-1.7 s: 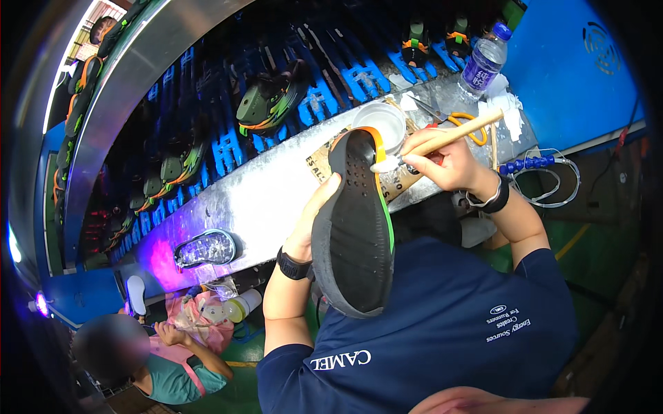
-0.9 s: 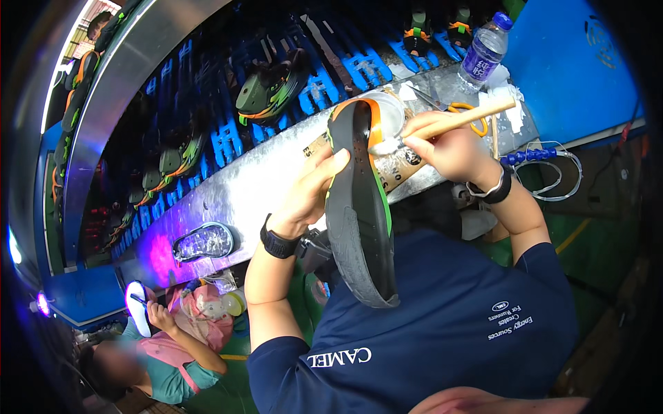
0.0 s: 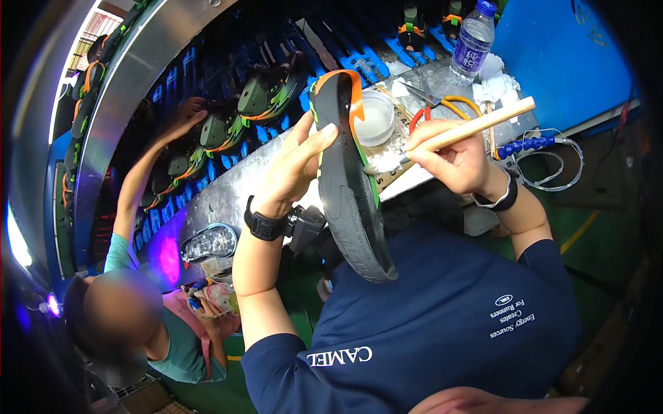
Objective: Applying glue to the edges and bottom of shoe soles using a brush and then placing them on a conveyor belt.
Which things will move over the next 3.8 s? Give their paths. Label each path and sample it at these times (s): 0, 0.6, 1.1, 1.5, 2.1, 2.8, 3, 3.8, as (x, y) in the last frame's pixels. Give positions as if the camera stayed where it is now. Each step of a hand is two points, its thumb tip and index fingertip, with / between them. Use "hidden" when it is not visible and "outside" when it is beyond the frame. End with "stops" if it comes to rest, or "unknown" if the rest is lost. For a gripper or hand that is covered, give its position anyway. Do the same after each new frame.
wooden-handled glue brush: (454, 136) (521, 148) (534, 151) (529, 121) (535, 110) (523, 107) (531, 110) (510, 104)
black shoe sole with orange and green trim: (348, 178) (239, 102) outside outside hidden hidden hidden hidden
left hand: (332, 126)/(335, 106) (167, 117)/(170, 71) outside unknown
right hand: (418, 159)/(414, 155) (514, 148)/(506, 140) (517, 149)/(510, 145) (522, 122)/(517, 119) (524, 106)/(518, 105) (513, 104)/(508, 102) (515, 104)/(510, 102) (486, 106)/(486, 104)

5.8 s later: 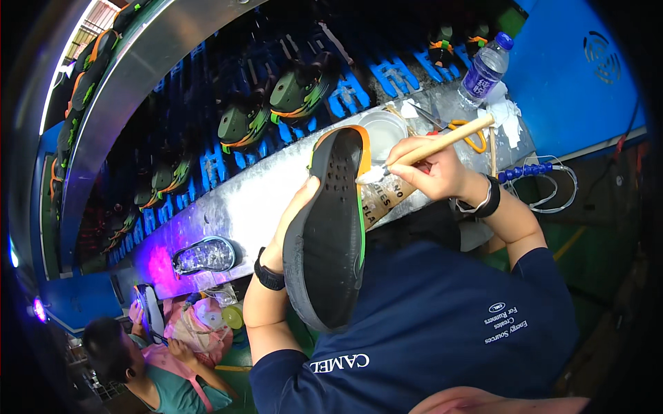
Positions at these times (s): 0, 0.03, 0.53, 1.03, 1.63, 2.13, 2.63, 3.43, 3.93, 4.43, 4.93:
wooden-handled glue brush: (427, 149) (428, 147) (438, 137) (444, 188) (450, 166) (462, 139) (537, 176) (537, 165) (534, 146) (534, 148) (547, 169)
black shoe sole with orange and green trim: (326, 228) (327, 229) (332, 229) (338, 219) (340, 227) (336, 220) hidden hidden hidden hidden hidden
left hand: (315, 178)/(344, 178) (315, 179)/(344, 178) (323, 176)/(343, 163) (332, 165)/(345, 150) (342, 171)/(348, 148) (335, 160)/(348, 151) unknown
right hand: (397, 168)/(393, 163) (398, 165)/(394, 160) (404, 154)/(400, 147) (408, 211)/(405, 204) (409, 187)/(406, 182) (435, 146)/(432, 139) (529, 174)/(523, 165) (530, 161)/(526, 159) (528, 141)/(522, 139) (524, 142)/(518, 139) (540, 164)/(535, 158)

